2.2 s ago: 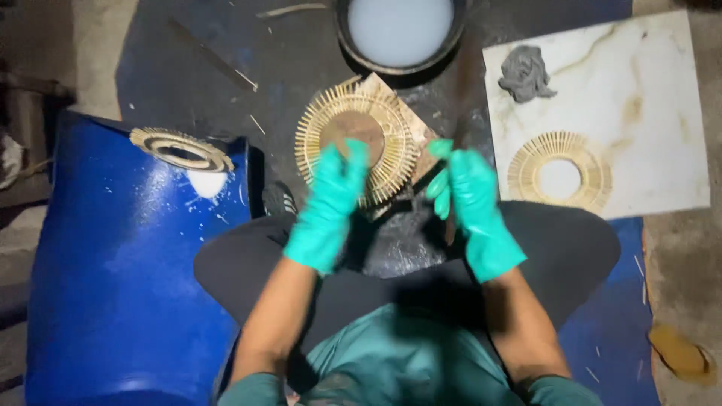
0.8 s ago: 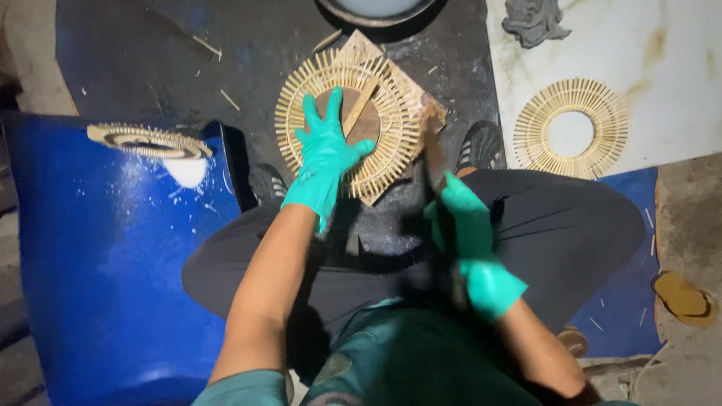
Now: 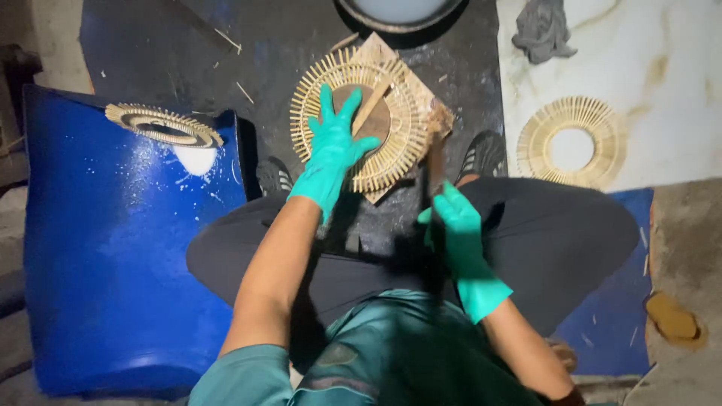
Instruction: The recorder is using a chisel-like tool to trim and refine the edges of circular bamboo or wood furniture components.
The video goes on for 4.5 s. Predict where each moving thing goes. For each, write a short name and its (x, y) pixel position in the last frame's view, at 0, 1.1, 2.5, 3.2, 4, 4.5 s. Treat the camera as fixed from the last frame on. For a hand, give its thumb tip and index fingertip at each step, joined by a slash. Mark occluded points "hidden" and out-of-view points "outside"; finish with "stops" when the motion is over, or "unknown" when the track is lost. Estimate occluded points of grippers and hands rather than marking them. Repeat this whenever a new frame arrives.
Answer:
flat bamboo measuring stick: (371, 103) (344, 104) (369, 120) (370, 123) (356, 110) (364, 114)
left hand: (373, 147)/(356, 95) (370, 142)/(329, 102) (371, 155)/(332, 100) (370, 160)/(346, 109) (371, 154)/(335, 105) (368, 163)/(345, 108)

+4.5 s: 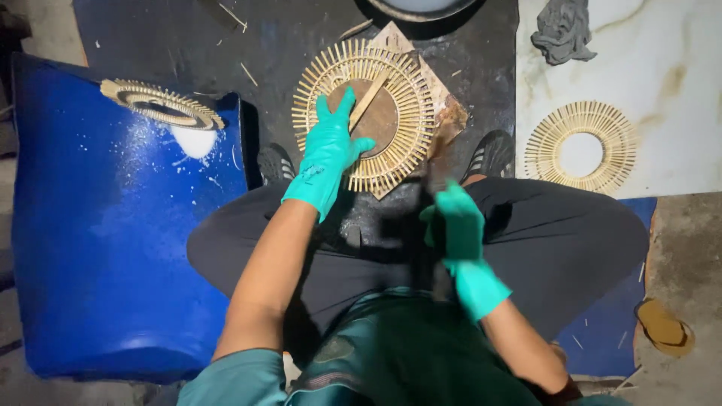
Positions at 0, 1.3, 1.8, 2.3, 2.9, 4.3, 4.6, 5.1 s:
long dark machete: (440, 209) (440, 209) (435, 208) (543, 114) (438, 118) (475, 96) (464, 106) (464, 107)
flat bamboo measuring stick: (368, 99) (370, 108) (371, 108) (367, 113) (390, 148) (444, 117) (437, 123) (436, 119)
left hand: (369, 150)/(348, 92) (369, 147)/(342, 96) (367, 149)/(348, 97) (357, 143)/(352, 125) (364, 157)/(363, 159) (364, 159)/(351, 102) (369, 160)/(357, 101) (373, 160)/(359, 100)
right hand: (446, 196)/(443, 178) (440, 200)/(433, 180) (440, 198)/(438, 180) (483, 148)/(494, 118) (416, 132)/(427, 139) (455, 116)/(479, 123) (445, 122)/(469, 125) (443, 119)/(467, 123)

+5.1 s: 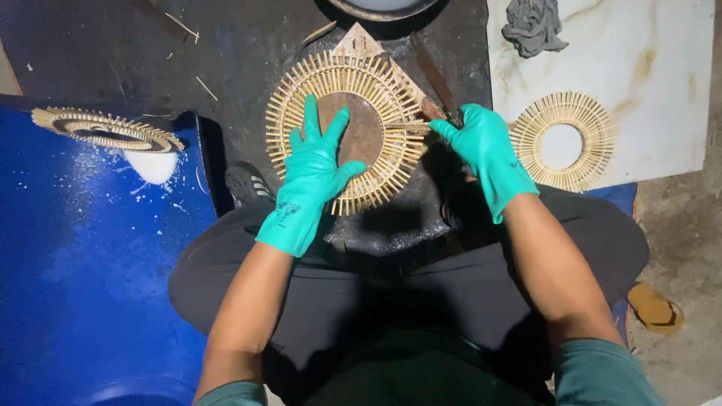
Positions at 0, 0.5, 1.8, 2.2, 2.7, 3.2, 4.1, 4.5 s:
long dark machete: (453, 113) (510, 118) (480, 114) (582, 137) (571, 129) (479, 107) (467, 211) (461, 210)
flat bamboo measuring stick: (424, 126) (457, 120) (436, 132) (451, 147) (457, 135) (438, 126) (445, 189) (438, 199)
left hand: (363, 173)/(345, 111) (360, 169)/(348, 112) (369, 174)/(356, 111) (371, 174)/(358, 115) (362, 173)/(363, 119) (369, 172)/(358, 112) stops
right hand: (433, 126)/(456, 130) (466, 123)/(467, 111) (446, 132)/(470, 136) (465, 143)/(469, 133) (468, 139)/(474, 132) (444, 123)/(464, 127) (460, 184)/(443, 179) (451, 181)/(436, 186)

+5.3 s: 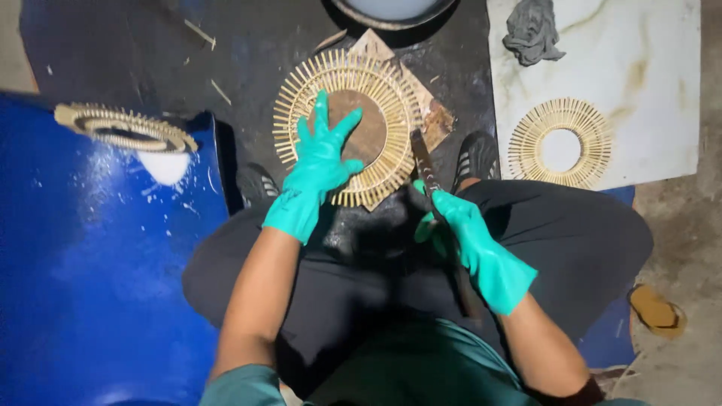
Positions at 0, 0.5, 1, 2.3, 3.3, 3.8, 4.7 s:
long dark machete: (442, 220) (439, 214) (510, 111) (475, 112) (447, 215) (491, 120) (568, 137)
flat bamboo measuring stick: hidden hidden (455, 140) (441, 128) (452, 124) (458, 122) (451, 140)
left hand: (361, 169)/(360, 114) (356, 164)/(358, 118) (359, 164)/(353, 114) (373, 167)/(357, 106) (370, 169)/(363, 107) (376, 166)/(360, 105) (375, 166)/(372, 111)
right hand: (446, 192)/(431, 183) (439, 188)/(419, 187) (469, 135)/(478, 128) (446, 124)/(468, 117) (442, 196)/(422, 204) (463, 117)/(483, 113) (464, 135)/(468, 125)

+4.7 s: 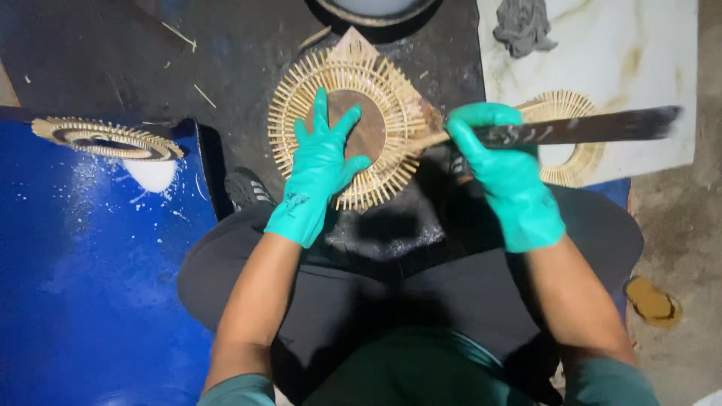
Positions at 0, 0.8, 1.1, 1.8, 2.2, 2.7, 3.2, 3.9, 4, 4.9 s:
round bamboo sunburst frame with brown center: (347, 129) (349, 130) (346, 130) (344, 135) (344, 135) (346, 139) (346, 152) (356, 161) (354, 168) (351, 162)
long dark machete: (558, 131) (528, 159) (496, 116) (474, 97) (455, 109) (489, 107) (422, 146) hidden hidden (418, 133)
flat bamboo measuring stick: (440, 138) (449, 147) (450, 136) (439, 127) (432, 132) (453, 100) (421, 109) hidden hidden hidden
left hand: (365, 165)/(359, 109) (363, 170)/(363, 113) (361, 174)/(360, 116) (362, 175)/(357, 115) (360, 178)/(360, 117) (367, 176)/(360, 115) (368, 174)/(360, 119) (336, 104)/(331, 100) (327, 100)/(330, 95) (328, 144)/(292, 123)
right hand: (453, 131)/(456, 121) (453, 143)/(456, 138) (454, 134)/(480, 131) (439, 122)/(466, 120) (425, 128)/(449, 127) (464, 104)/(470, 110) (417, 138)/(426, 132) (351, 101)/(372, 100) (347, 99)/(368, 99) (380, 110)/(403, 110)

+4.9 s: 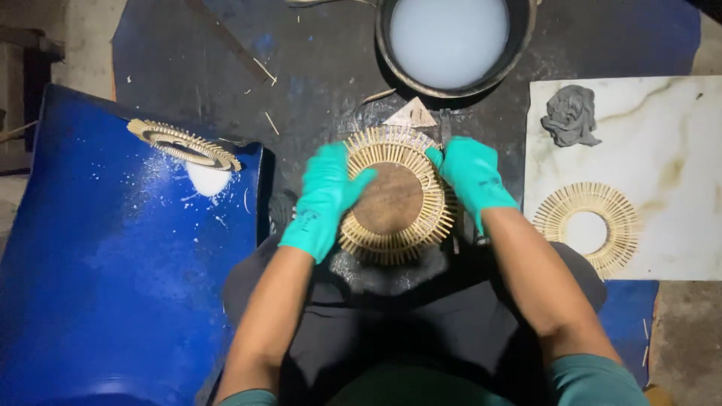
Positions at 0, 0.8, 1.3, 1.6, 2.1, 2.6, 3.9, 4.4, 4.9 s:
round bamboo sunburst frame with brown center: (388, 196) (392, 188) (391, 191) (396, 198) (404, 192) (395, 176) (407, 181) (405, 176) (404, 172)
left hand: (370, 177)/(341, 153) (381, 166)/(354, 138) (372, 194)/(343, 146) (372, 173)/(349, 145) (369, 151)/(360, 145) (377, 183)/(342, 131) (396, 181)/(359, 133) (397, 188)/(352, 139) (392, 186)/(348, 136)
right hand: (424, 154)/(444, 158) (397, 132)/(420, 132) (417, 144)/(445, 150) (422, 147)/(448, 149) (421, 139)/(443, 142) (442, 136)/(465, 142) (481, 124)/(496, 146) (447, 130)/(462, 143) (445, 152)/(464, 160)

